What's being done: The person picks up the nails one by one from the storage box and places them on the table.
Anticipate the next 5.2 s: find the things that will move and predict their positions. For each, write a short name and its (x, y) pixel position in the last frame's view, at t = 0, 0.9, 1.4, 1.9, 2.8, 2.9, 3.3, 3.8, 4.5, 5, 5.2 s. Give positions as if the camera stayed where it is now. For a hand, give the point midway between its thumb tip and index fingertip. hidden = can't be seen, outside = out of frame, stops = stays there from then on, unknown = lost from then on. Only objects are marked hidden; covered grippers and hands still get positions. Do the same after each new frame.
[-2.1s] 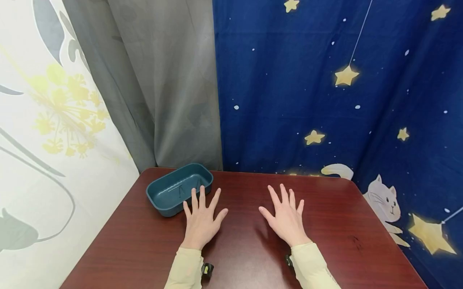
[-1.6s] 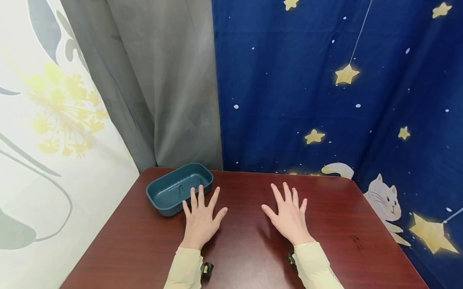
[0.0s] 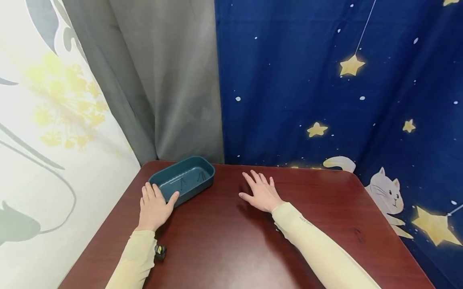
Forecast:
teal plastic storage box: (182, 180) (189, 182) (204, 186) (216, 187) (236, 190) (238, 191) (247, 197) (254, 203) stops
left hand: (161, 189) (166, 190) (178, 193) (189, 192) (209, 191) (211, 192) (218, 196) (225, 203) (228, 203) stops
right hand: (237, 183) (230, 178) (233, 179) (239, 182) (257, 188) (259, 189) (268, 197) unknown

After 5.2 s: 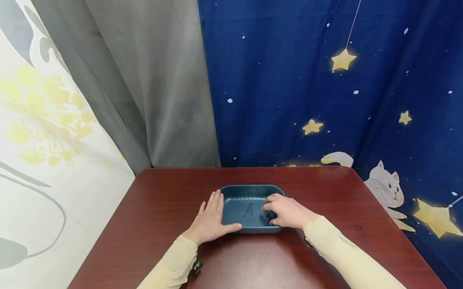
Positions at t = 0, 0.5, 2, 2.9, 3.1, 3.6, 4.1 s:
thin metal nail: hidden hidden (261, 212) (273, 194) (280, 194) (295, 201) (307, 210)
right hand: (262, 218) (261, 224) (257, 213) (270, 197) (277, 197) (293, 203) (306, 212)

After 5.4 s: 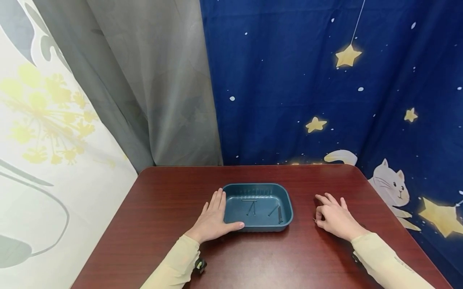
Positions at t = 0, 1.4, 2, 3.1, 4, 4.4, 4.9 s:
thin metal nail: (281, 214) (281, 214) hidden hidden hidden (264, 212) (266, 212)
right hand: (316, 223) (289, 197) (273, 209) (269, 215) (262, 214) stops

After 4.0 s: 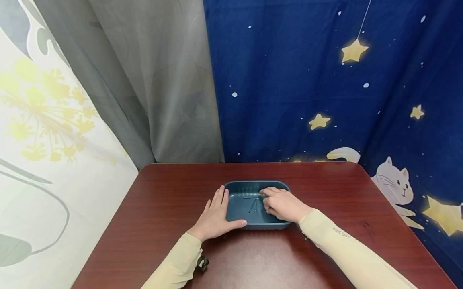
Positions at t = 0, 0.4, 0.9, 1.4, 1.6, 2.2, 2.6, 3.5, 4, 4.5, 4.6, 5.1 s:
thin metal nail: hidden (267, 210) (269, 211) (269, 211) (269, 209) (274, 203) (283, 201) (303, 201) (313, 205) (324, 210) (325, 211) (327, 214)
right hand: (264, 212) (264, 213) (266, 213) (265, 213) (265, 211) (270, 206) (279, 203) (300, 203) (310, 206) (321, 212) (323, 212) (324, 215)

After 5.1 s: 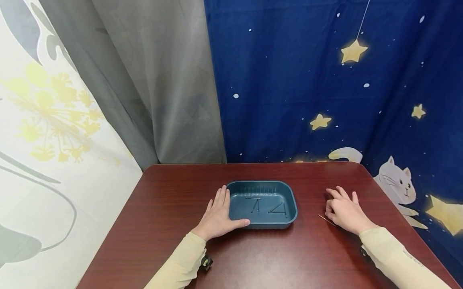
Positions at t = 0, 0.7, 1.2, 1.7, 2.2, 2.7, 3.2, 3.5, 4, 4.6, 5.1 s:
right hand: (326, 215) (323, 215) (322, 215) (321, 209) (310, 196) (290, 192) (273, 199) (268, 205) (266, 212) stops

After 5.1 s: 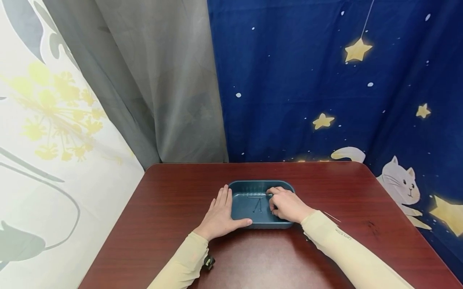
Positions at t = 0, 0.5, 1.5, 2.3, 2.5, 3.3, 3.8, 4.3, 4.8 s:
thin metal nail: (274, 212) (273, 212) (273, 200) (294, 189) (301, 190) (324, 200) (330, 207) (332, 210) (332, 211)
right hand: (269, 214) (268, 213) (267, 203) (289, 190) (297, 192) (320, 201) (327, 207) (328, 211) (327, 212)

